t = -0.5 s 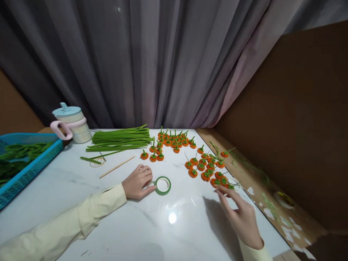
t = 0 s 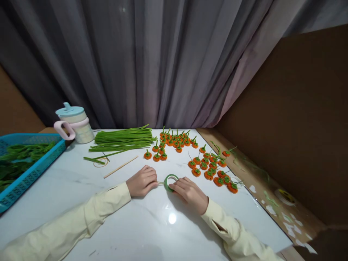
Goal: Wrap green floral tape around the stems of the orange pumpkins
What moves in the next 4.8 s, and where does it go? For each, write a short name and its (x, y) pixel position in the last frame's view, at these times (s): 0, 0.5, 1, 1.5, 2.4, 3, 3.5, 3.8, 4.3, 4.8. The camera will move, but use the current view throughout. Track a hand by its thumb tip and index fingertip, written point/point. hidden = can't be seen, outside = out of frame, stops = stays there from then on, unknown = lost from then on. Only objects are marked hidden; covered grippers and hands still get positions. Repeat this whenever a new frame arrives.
green floral tape roll: (171, 183) (172, 186) hidden hidden (179, 187) stops
orange pumpkin with green stem: (147, 155) (147, 155) (147, 155) (147, 155) (152, 175) (158, 175) (157, 176) (158, 177) stops
left hand: (158, 182)/(155, 185) (162, 184)/(160, 189) (161, 174)/(158, 180) (148, 157)/(146, 147) (159, 175)/(160, 174) (156, 174)/(161, 168) (153, 173)/(159, 168) (154, 174)/(161, 172) stops
right hand: (173, 190)/(168, 189) (164, 194)/(168, 183) (157, 179)/(162, 178) (160, 171)/(161, 175) (161, 172)/(163, 175) stops

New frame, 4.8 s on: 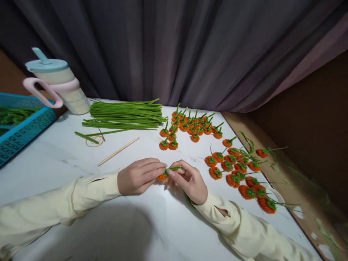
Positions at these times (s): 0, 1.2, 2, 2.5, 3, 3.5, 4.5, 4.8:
green floral tape roll: (190, 201) (190, 201) (191, 202) (185, 188) hidden hidden (201, 192) (200, 192)
orange pumpkin with green stem: (163, 175) (160, 178) (159, 177) (158, 177) (159, 178) (158, 181) (160, 181) (158, 184)
left hand: (156, 176)/(169, 173) (157, 176)/(165, 176) (160, 177)/(162, 174) (162, 178)/(161, 174) (163, 178)/(162, 176) (161, 182)/(161, 178) (159, 181)/(162, 178) (153, 188)/(166, 190)
right hand: (169, 171)/(170, 172) (167, 175)/(168, 173) (166, 179)/(166, 179) (170, 183)/(165, 179) (174, 188)/(164, 184) (172, 188)/(164, 185) (174, 189)/(164, 186) (169, 184)/(166, 190)

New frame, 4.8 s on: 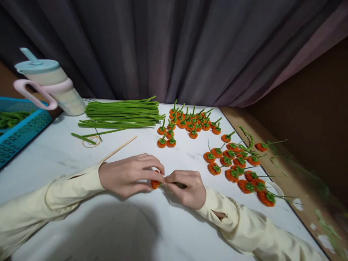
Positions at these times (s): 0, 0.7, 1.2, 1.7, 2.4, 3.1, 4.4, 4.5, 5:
green floral tape roll: (198, 188) (197, 188) (197, 189) (197, 189) (192, 201) (191, 203) (191, 205) stops
orange pumpkin with green stem: (156, 182) (153, 183) (153, 182) (154, 180) (152, 180) (150, 179) (152, 176) (151, 178) (148, 191)
left hand: (151, 186)/(164, 187) (156, 194)/(157, 186) (157, 185)/(155, 179) (157, 176)/(154, 178) (161, 173)/(160, 171) (152, 184)/(155, 188) (160, 185)/(157, 183) (155, 185)/(156, 185) (157, 188)/(154, 193)
right hand: (166, 181)/(163, 187) (160, 191)/(162, 188) (167, 187)/(160, 187) (167, 184)/(162, 183) (159, 182)/(160, 184) (159, 187)/(159, 188) (159, 189)/(160, 190) (159, 188)/(161, 190) (157, 191)/(158, 194)

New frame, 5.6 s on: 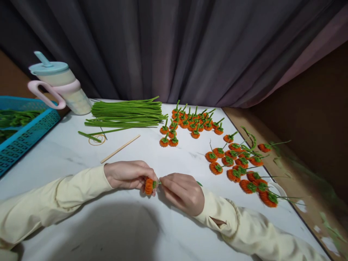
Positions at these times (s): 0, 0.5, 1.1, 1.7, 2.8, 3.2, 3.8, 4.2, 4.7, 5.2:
orange pumpkin with green stem: (150, 186) (150, 184) (150, 187) (153, 175) (144, 193) hidden hidden hidden hidden hidden
left hand: (158, 180)/(157, 189) (157, 178)/(157, 186) (158, 182)/(156, 189) (162, 179)/(159, 180) (153, 196)/(146, 199) (158, 177)/(156, 185) (154, 181)/(149, 193) (153, 184)/(148, 192) (163, 182)/(155, 192) (158, 180)/(150, 189)
right hand: (165, 188)/(158, 185) (160, 189)/(162, 178) (167, 186)/(162, 189) (168, 184)/(165, 191) (165, 196)/(157, 196) (164, 185)/(162, 190) (164, 190)/(157, 188) (167, 192)/(157, 189) (167, 190)/(159, 189) (168, 190)/(158, 185)

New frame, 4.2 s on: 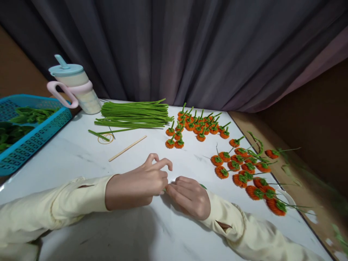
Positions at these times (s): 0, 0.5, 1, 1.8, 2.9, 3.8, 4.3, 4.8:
left hand: (159, 184)/(153, 192) (169, 182)/(161, 192) (163, 180)/(156, 189) (163, 182)/(155, 189) (165, 178)/(153, 186) (164, 175)/(157, 185) (167, 177)/(153, 189) (168, 185)/(160, 188)
right hand: (172, 193)/(163, 190) (173, 191)/(165, 189) (174, 191)/(164, 186) (172, 188)/(164, 183) (173, 190)/(165, 186) (173, 186)/(164, 184) (173, 189)/(163, 187) (169, 187)/(163, 191)

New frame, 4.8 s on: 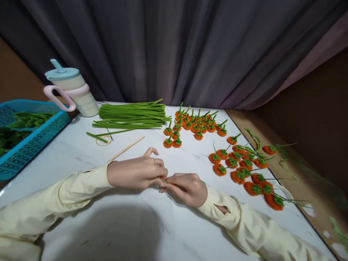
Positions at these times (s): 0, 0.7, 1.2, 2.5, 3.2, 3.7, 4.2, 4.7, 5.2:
orange pumpkin with green stem: hidden hidden hidden hidden (158, 187) (168, 180) (169, 180) (179, 169) (182, 169)
left hand: (166, 183)/(159, 187) (153, 179)/(152, 188) (163, 186)/(159, 185) (153, 182)/(155, 190) (172, 179)/(167, 187) (182, 167)/(179, 169) (171, 160)/(169, 169) (171, 161)/(163, 165) (173, 158)/(163, 163)
right hand: (168, 185)/(162, 189) (169, 186)/(160, 182) (171, 187)/(164, 187) (169, 182)/(167, 188) (165, 183)/(164, 187) (167, 185)/(165, 181) (163, 188)/(162, 174) (174, 172)/(173, 165) (178, 168)/(180, 166)

